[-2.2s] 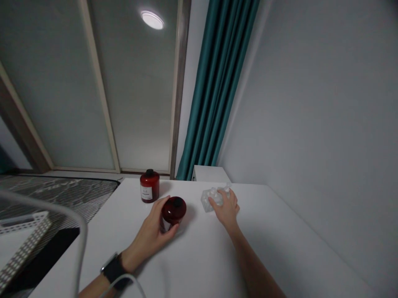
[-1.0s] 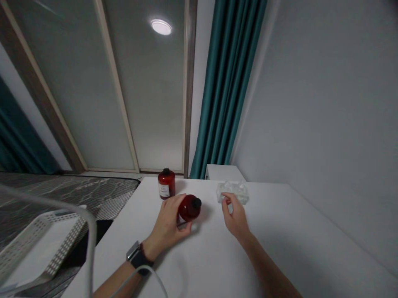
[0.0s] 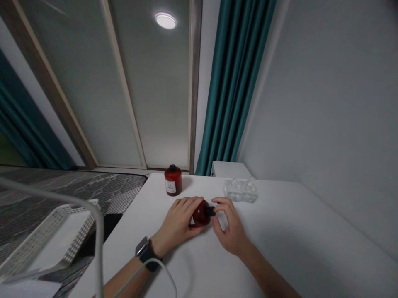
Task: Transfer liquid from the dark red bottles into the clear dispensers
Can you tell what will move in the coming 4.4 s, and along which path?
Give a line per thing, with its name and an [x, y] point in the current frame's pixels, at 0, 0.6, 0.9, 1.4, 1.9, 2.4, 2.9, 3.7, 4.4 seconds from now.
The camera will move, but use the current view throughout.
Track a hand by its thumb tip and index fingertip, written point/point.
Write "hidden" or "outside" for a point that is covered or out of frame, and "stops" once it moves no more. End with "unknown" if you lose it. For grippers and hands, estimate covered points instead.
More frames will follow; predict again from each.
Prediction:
small black bottle cap: [211, 211] [213, 211] [213, 213] [212, 210] [222, 206] [207, 215] [189, 209] [167, 199] [167, 199]
left hand: [203, 225]/[205, 201] [204, 225]/[206, 201] [204, 226]/[207, 202] [203, 225]/[204, 201] [201, 218]/[194, 192] [195, 223]/[199, 203] [188, 213]/[191, 203] [166, 202]/[169, 198] [195, 215]/[186, 190]
right hand: [215, 217]/[213, 214] [216, 215]/[211, 208] [215, 218]/[208, 210] [216, 218]/[206, 215] [222, 209]/[220, 205] [210, 219]/[209, 214] [211, 221]/[208, 212] [218, 209]/[214, 203] [241, 195]/[236, 184]

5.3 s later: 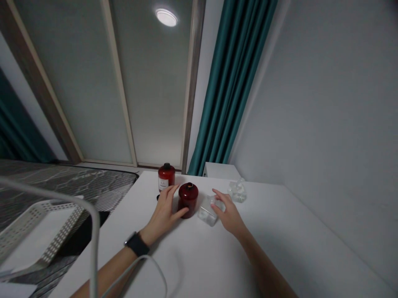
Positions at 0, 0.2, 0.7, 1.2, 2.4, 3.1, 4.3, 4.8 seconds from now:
clear square dispenser bottle: [208, 213] [203, 219] [199, 226] stops
white dispenser pump with tube: [213, 201] [204, 208] [197, 216] [196, 215] [198, 215] stops
left hand: [184, 206]/[180, 184] [181, 202]/[176, 184] [196, 222]/[202, 212] [197, 221]/[193, 221] [193, 226]/[196, 201] [192, 227]/[196, 200] [192, 225]/[197, 200] [195, 221]/[198, 202]
right hand: [213, 203]/[212, 189] [207, 213]/[206, 193] [195, 242]/[196, 200] [191, 245]/[195, 198] [195, 241]/[200, 196] stops

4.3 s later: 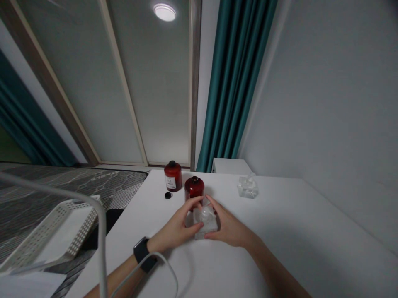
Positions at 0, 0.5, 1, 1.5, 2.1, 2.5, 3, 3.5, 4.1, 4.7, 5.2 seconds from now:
white dispenser pump with tube: [206, 212] [206, 211] [199, 203] [194, 202] [193, 204] [190, 201] [192, 202] [191, 201] [188, 198] [192, 201] [184, 194]
left hand: [200, 223]/[204, 197] [203, 219]/[205, 200] [199, 210]/[195, 188] [193, 208]/[192, 194] [190, 205]/[187, 194] [190, 203]/[186, 193] [190, 204]/[187, 193] [190, 205]/[187, 194] [188, 200]/[184, 189] [190, 203]/[188, 191] [182, 193]/[179, 183]

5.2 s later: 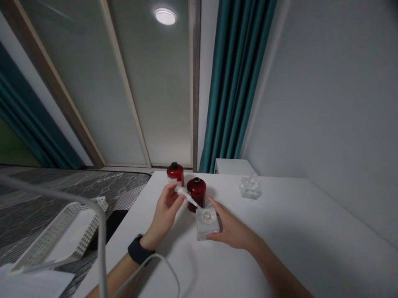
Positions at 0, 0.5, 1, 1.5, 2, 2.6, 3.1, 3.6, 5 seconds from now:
dark red bottle: [197, 194] [197, 194] [197, 194] [197, 194] [197, 194] [196, 195] [190, 204] stops
clear square dispenser bottle: [208, 223] [207, 224] [207, 224] [207, 224] [209, 223] [214, 216] [215, 213] stops
white dispenser pump with tube: [186, 195] [169, 184] [174, 201] [175, 201] [170, 202] [163, 203] stops
left hand: [184, 195]/[181, 184] [170, 185]/[168, 170] [174, 205]/[175, 202] [174, 205]/[176, 201] [187, 200]/[185, 181] [199, 198]/[198, 176] [197, 209]/[192, 186] [199, 210]/[192, 188] [195, 218]/[197, 193]
right hand: [208, 240]/[207, 195] [208, 239]/[206, 195] [209, 238]/[206, 196] [209, 238]/[206, 196] [210, 236]/[206, 196] [214, 227]/[213, 195] [214, 223]/[214, 194] [215, 226]/[216, 195] [215, 223]/[215, 191]

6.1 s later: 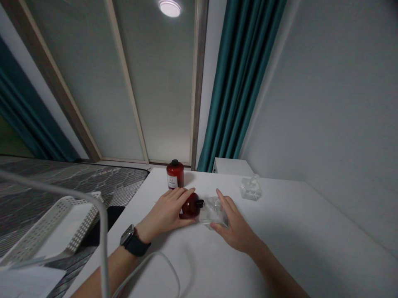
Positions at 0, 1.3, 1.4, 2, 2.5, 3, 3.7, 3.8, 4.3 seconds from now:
dark red bottle: [190, 205] [193, 209] [194, 210] [197, 212] [194, 210] stops
clear square dispenser bottle: [213, 212] [220, 217] [221, 218] [224, 219] [221, 214] [218, 212] stops
left hand: [195, 219]/[196, 191] [197, 222]/[197, 195] [198, 224]/[199, 196] [202, 225]/[200, 197] [200, 222]/[195, 194] stops
right hand: [211, 222]/[215, 189] [217, 226]/[215, 198] [219, 228]/[217, 199] [223, 230]/[219, 198] [220, 223]/[213, 191] [217, 222]/[207, 188] [216, 221]/[206, 185] stops

